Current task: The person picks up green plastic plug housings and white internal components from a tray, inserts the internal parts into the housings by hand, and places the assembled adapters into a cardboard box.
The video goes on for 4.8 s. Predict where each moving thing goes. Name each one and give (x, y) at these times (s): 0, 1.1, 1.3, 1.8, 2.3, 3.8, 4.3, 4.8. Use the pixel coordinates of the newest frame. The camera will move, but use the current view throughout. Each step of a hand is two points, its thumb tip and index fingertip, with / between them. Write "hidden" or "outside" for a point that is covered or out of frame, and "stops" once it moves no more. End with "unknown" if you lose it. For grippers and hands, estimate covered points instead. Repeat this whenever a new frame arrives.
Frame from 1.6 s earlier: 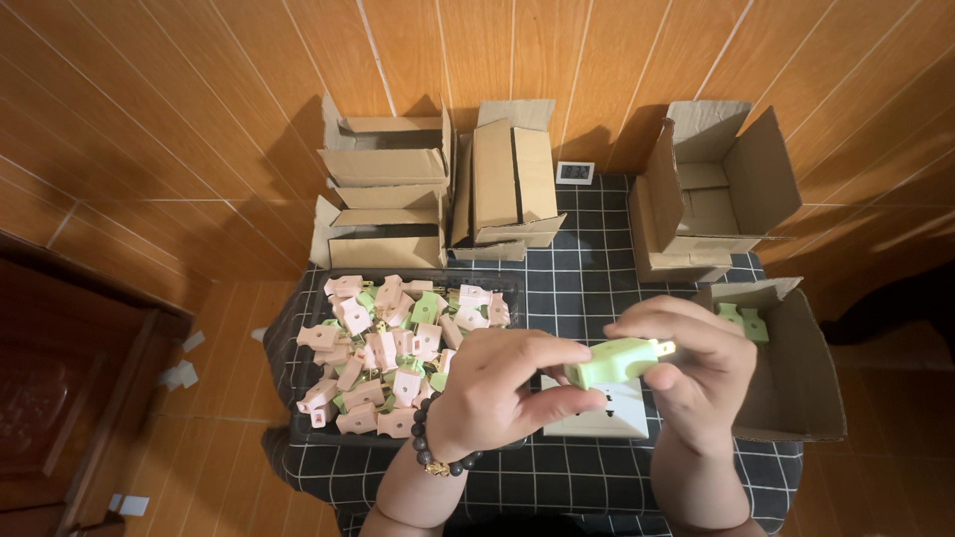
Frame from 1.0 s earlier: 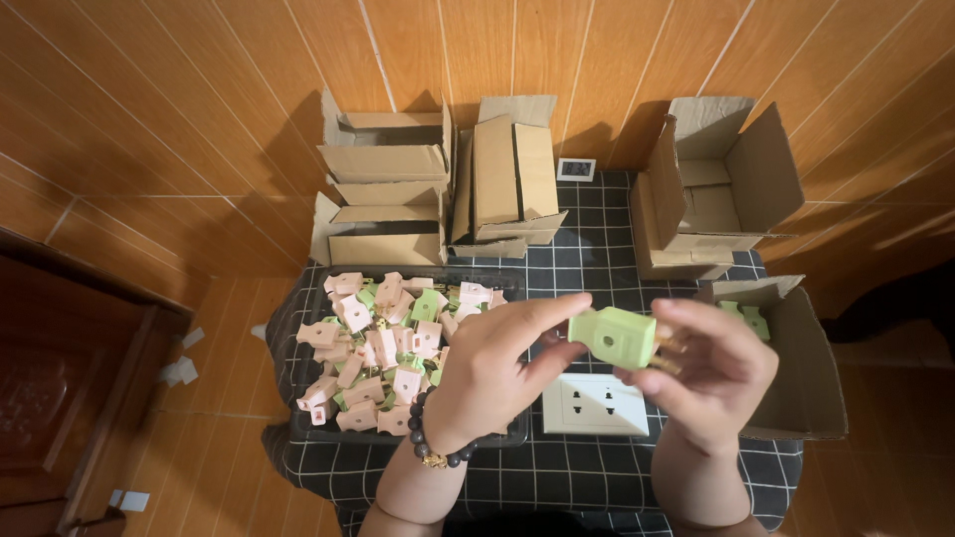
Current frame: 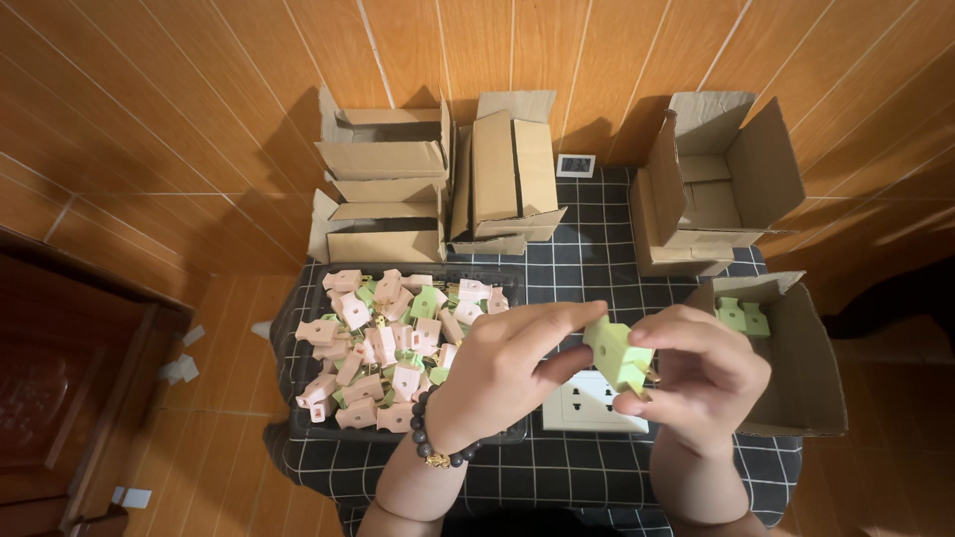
green plastic plug: (618, 354) (590, 327) (589, 330) (595, 329) (607, 380) (591, 382) stops
left hand: (597, 352)/(599, 309) (594, 367)/(575, 322) (581, 364)/(558, 315) (584, 352)/(585, 315) (609, 392)/(609, 369) (590, 397)/(609, 372) (569, 395)/(590, 394) (583, 397)/(583, 375)
right hand: (620, 405)/(638, 336) (612, 331)/(589, 280) (616, 354)/(604, 292) (621, 370)/(641, 290) (602, 419)/(642, 366) (596, 418)/(624, 364) stops

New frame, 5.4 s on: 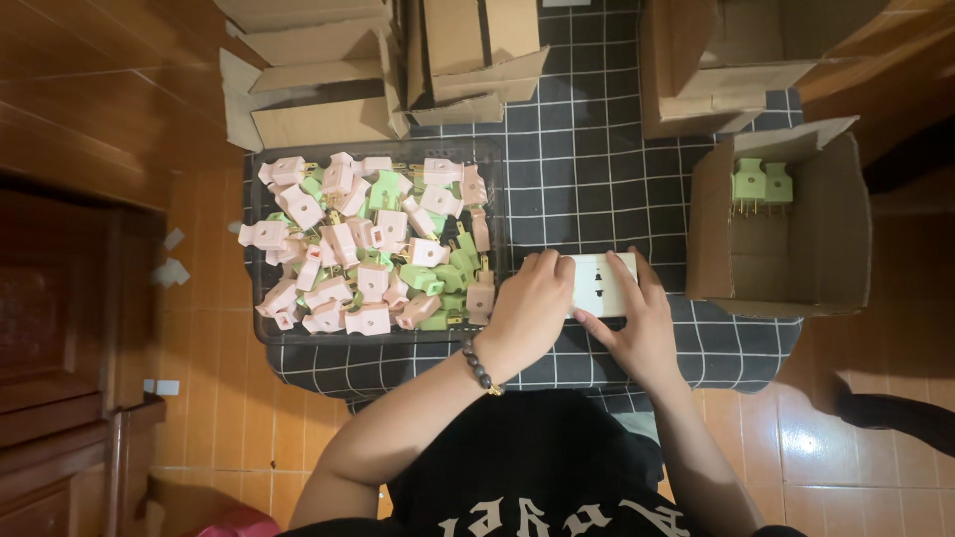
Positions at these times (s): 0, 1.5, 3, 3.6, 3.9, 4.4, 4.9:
green plastic plug: hidden (758, 248) (794, 162) (778, 175) stops
pink plastic plug: (442, 172) (442, 172) (442, 172) (442, 172) (442, 172) (447, 169) (553, 226)
left hand: (566, 294)/(561, 280) (610, 303)/(624, 237) (618, 402)/(625, 388) (601, 395)/(610, 382) (468, 276)/(465, 276) (445, 213)/(463, 191) (498, 256)/(490, 206)
right hand: (578, 316)/(611, 255) (759, 293)/(773, 234) (822, 196)/(813, 197) (780, 204)/(798, 204) (712, 214)/(720, 192) (520, 344)/(507, 294) (558, 285)/(554, 157)

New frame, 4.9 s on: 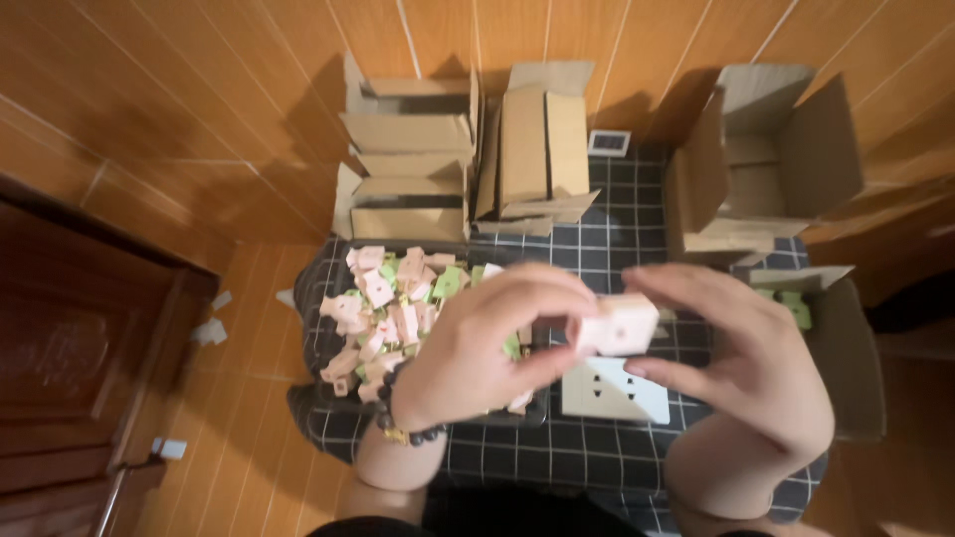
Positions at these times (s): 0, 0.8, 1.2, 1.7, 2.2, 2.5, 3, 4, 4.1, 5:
pink plastic plug: (615, 325) (498, 273) stops
green plastic plug: hidden hidden hidden (501, 337) (666, 317) (662, 324) (664, 330) (667, 338) (670, 334) (647, 339)
left hand: (585, 344)/(590, 307) (457, 282)/(470, 260) (460, 382)/(463, 360) (499, 350)/(501, 332) (635, 323)/(650, 285) (631, 349)/(632, 291) (624, 334)/(634, 284) (640, 325)/(643, 287) (635, 324)/(640, 284) (647, 364)/(650, 302)
right hand: (628, 372)/(630, 277) (653, 362)/(646, 288) (636, 366)/(624, 280) (632, 369)/(621, 280) (649, 356)/(700, 299) (675, 356)/(697, 290) (675, 373)/(703, 314) (673, 388)/(693, 337) (684, 385)/(707, 324) (658, 353)/(658, 287)

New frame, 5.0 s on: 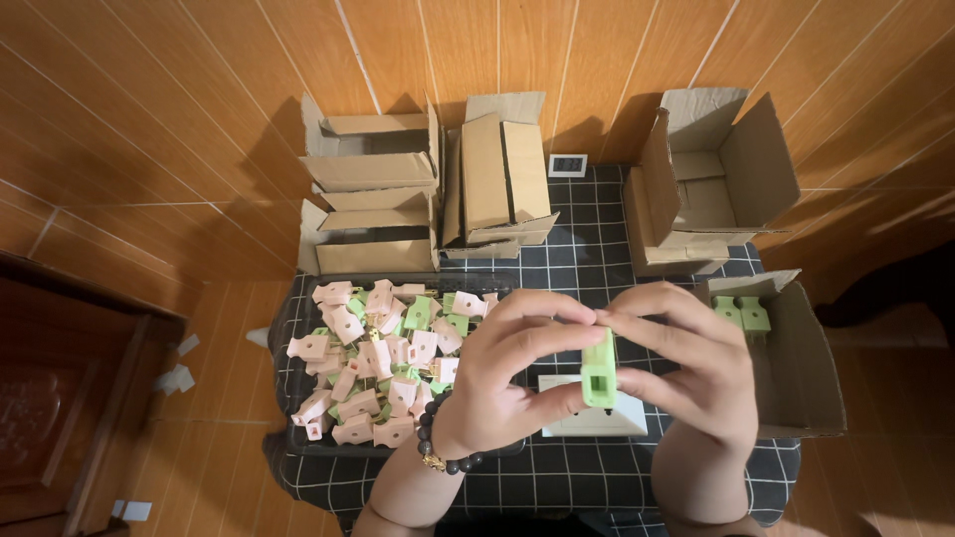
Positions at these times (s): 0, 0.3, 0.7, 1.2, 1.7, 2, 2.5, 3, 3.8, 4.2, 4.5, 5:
green plastic plug: (598, 367) (610, 361) (606, 351) (617, 356) (609, 353) (614, 347) (616, 354) (614, 347) (604, 358) (598, 358) (603, 379) (618, 387)
left hand: (598, 393)/(596, 331) (605, 375)/(609, 315) (596, 363)/(602, 322) (597, 397)/(588, 329) (574, 345)/(590, 314) (583, 360)/(581, 318) (591, 379)/(586, 330) (593, 365)/(592, 335) (592, 373)/(586, 339) (598, 383)/(592, 342) (588, 390)/(613, 332) (607, 428)/(613, 361)
right hand: (612, 379)/(607, 314) (617, 365)/(599, 312) (628, 385)/(639, 331) (646, 388)/(640, 336) (620, 396)/(640, 358) (636, 365)/(645, 310) (631, 374)/(638, 317) (631, 356)/(647, 321) (615, 354)/(618, 331) (604, 372)/(605, 337) (632, 393)/(631, 346) (636, 410)/(646, 357)

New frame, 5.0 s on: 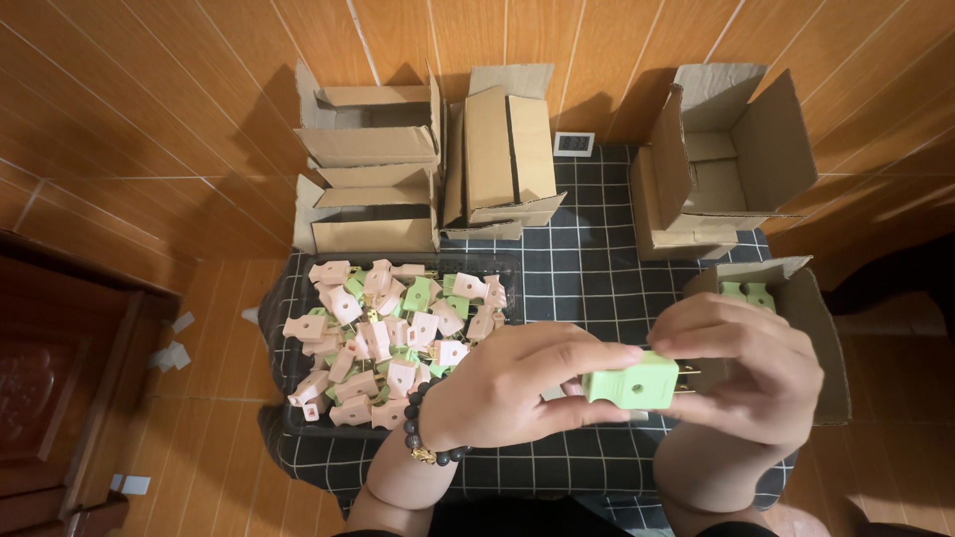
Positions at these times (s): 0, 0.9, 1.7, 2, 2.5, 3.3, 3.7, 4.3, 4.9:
green plastic plug: (633, 382) (638, 365) (597, 386) (616, 384) (621, 381) (583, 384) (587, 393) (586, 387) (586, 383)
left hand: (619, 424)/(630, 355) (628, 405)/(636, 340) (603, 406)/(601, 384) (627, 414)/(615, 375) (634, 420)/(615, 371) (593, 391)/(602, 388) (575, 390)/(594, 379) (581, 381)/(583, 372) (587, 403)/(577, 368)
right hand: (650, 406)/(662, 351) (638, 412)/(659, 349) (593, 416)/(637, 361) (596, 418)/(638, 358) (600, 410)/(632, 357) stops

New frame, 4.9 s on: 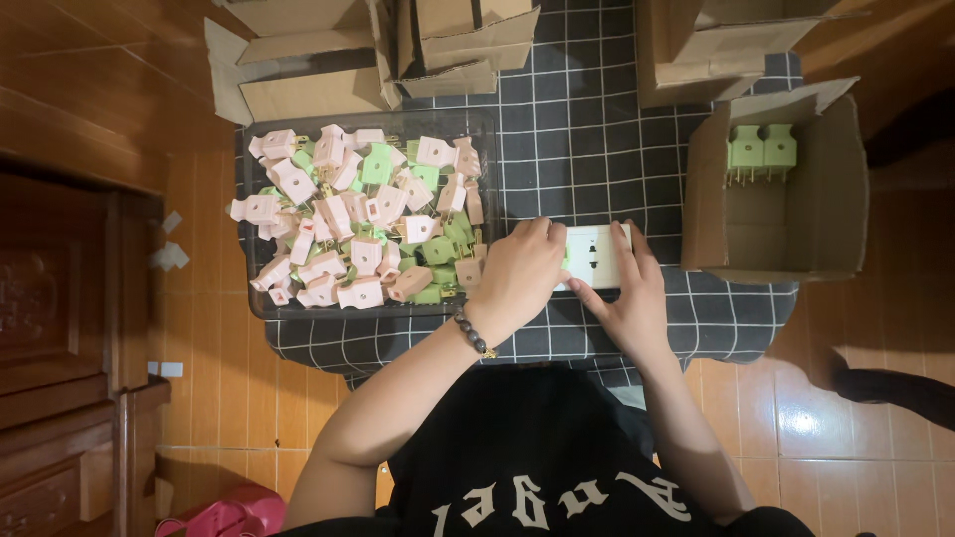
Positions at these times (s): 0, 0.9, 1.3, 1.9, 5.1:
green plastic plug: (564, 258) (576, 330) (585, 337) (803, 186) hidden
left hand: (565, 279)/(555, 244) (577, 355)/(577, 307) (571, 359)/(583, 317) (616, 361)/(630, 328) (356, 194)/(358, 177)
right hand: (572, 283)/(616, 225) (591, 353)/(606, 309) (593, 359)/(618, 319) (829, 200)/(826, 136) unknown

